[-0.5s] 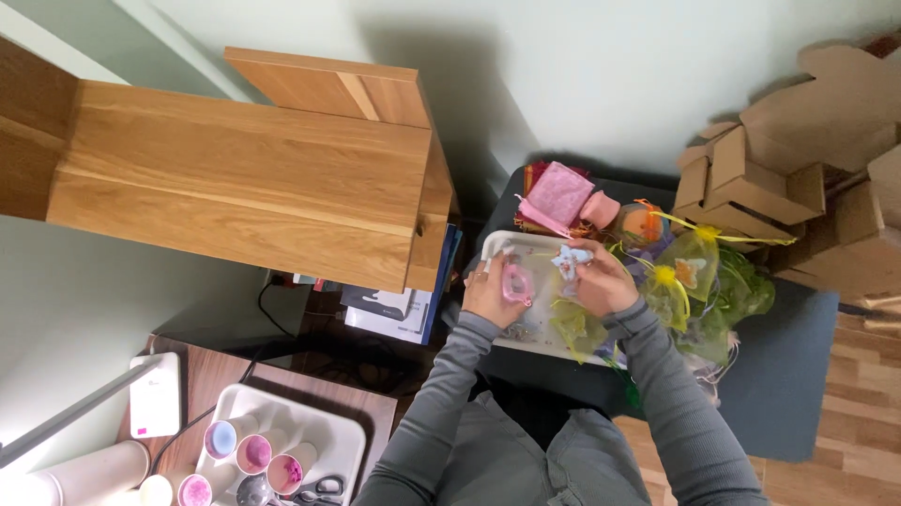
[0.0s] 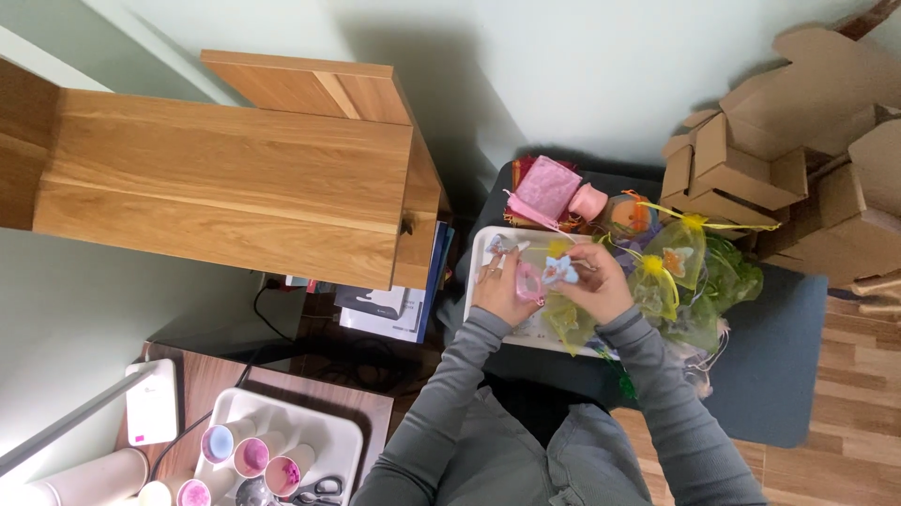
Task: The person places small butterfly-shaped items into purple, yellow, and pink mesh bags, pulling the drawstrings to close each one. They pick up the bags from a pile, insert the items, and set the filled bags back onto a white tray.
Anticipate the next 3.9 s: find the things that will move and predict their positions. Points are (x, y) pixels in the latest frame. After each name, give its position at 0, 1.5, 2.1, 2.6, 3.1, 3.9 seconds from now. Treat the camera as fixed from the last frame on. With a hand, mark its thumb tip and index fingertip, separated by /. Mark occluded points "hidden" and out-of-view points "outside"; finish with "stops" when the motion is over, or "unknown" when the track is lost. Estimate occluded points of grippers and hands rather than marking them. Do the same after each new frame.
pink mesh drawstring bag: (528, 282) (544, 299) (543, 292) (551, 286) (551, 279) (552, 272)
left hand: (541, 300)/(517, 247) (533, 273)/(534, 258) (529, 260)/(516, 239) (534, 263)/(523, 243) (528, 256)/(521, 239) (496, 249)/(484, 235)
right hand: (559, 288)/(569, 256) (574, 275)/(579, 264) (555, 296)/(556, 275) (577, 269)/(575, 263) (581, 270)/(579, 258) (615, 262)/(613, 249)

